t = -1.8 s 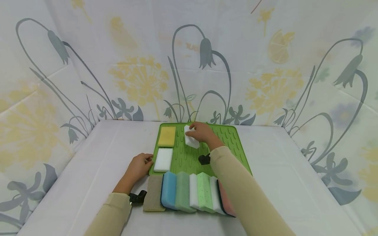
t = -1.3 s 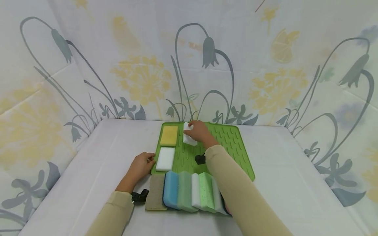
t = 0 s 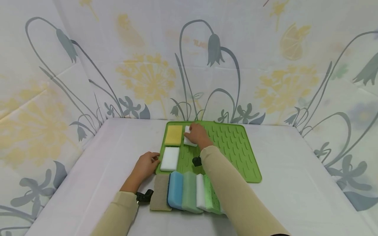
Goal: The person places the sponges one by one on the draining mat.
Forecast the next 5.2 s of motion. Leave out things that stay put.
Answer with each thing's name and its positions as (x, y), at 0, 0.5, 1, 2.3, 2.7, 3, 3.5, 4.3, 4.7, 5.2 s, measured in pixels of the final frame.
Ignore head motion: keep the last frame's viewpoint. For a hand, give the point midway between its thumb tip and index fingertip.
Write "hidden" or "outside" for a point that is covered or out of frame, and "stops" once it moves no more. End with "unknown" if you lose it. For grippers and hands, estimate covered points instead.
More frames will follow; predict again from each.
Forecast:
right hand: (189, 132) (189, 132) (189, 131) (203, 141) (210, 148) (216, 156) (226, 168) (234, 179) (234, 187) (234, 187)

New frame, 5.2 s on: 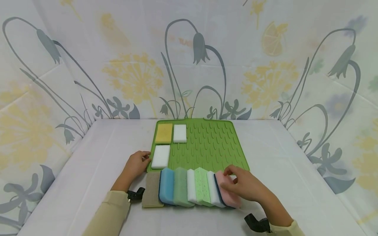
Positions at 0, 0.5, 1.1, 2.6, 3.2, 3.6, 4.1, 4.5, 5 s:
pink sponge with dark scouring side: (227, 190) (230, 185) (226, 175) (205, 155) (194, 152) (188, 149) (184, 148) (182, 149) (183, 151)
right hand: (223, 179) (225, 173) (222, 164) (200, 146) (190, 143) (184, 142) (180, 139) (178, 142) (179, 145)

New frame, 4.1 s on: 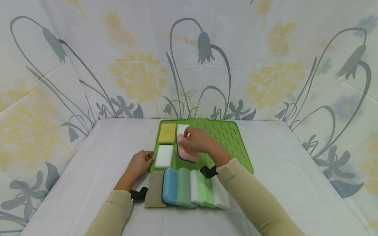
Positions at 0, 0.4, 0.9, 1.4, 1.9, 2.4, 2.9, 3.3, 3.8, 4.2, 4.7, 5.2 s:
pink sponge with dark scouring side: (188, 148) (186, 149) (187, 151) (187, 152) (184, 154) stops
right hand: (184, 140) (181, 142) (182, 145) (182, 146) (181, 148) (181, 148) (183, 147) (185, 147) (191, 150) (198, 152) (205, 159) (212, 166)

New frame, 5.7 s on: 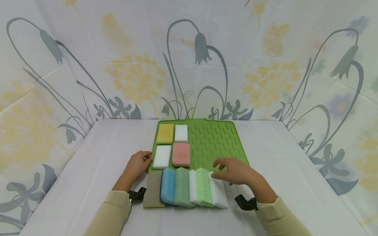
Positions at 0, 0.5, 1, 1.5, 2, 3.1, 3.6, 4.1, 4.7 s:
white sponge: (218, 190) (218, 190) (219, 190) (220, 189) (220, 184) (217, 167) (212, 155) (208, 147) (203, 141)
right hand: (213, 171) (214, 176) (213, 177) (213, 177) (215, 172) (212, 155) (208, 144) (206, 137) (202, 131)

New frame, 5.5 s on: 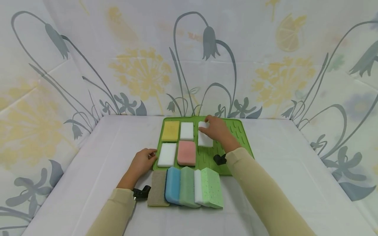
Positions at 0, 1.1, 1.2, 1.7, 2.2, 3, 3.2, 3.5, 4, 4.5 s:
right hand: (203, 125) (201, 122) (200, 123) (200, 126) (200, 126) (202, 134) (203, 138) (205, 145) (206, 159) (206, 170)

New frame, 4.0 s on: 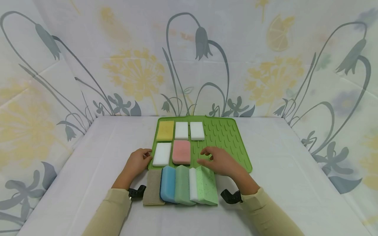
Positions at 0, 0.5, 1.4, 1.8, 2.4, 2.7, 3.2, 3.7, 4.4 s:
light green speckled sponge: (207, 186) (207, 185) (207, 184) (208, 182) (208, 175) (208, 171) (207, 162) (205, 156) (203, 153)
right hand: (200, 157) (201, 168) (201, 168) (202, 166) (202, 159) (203, 155) (202, 147) (200, 142) (198, 140)

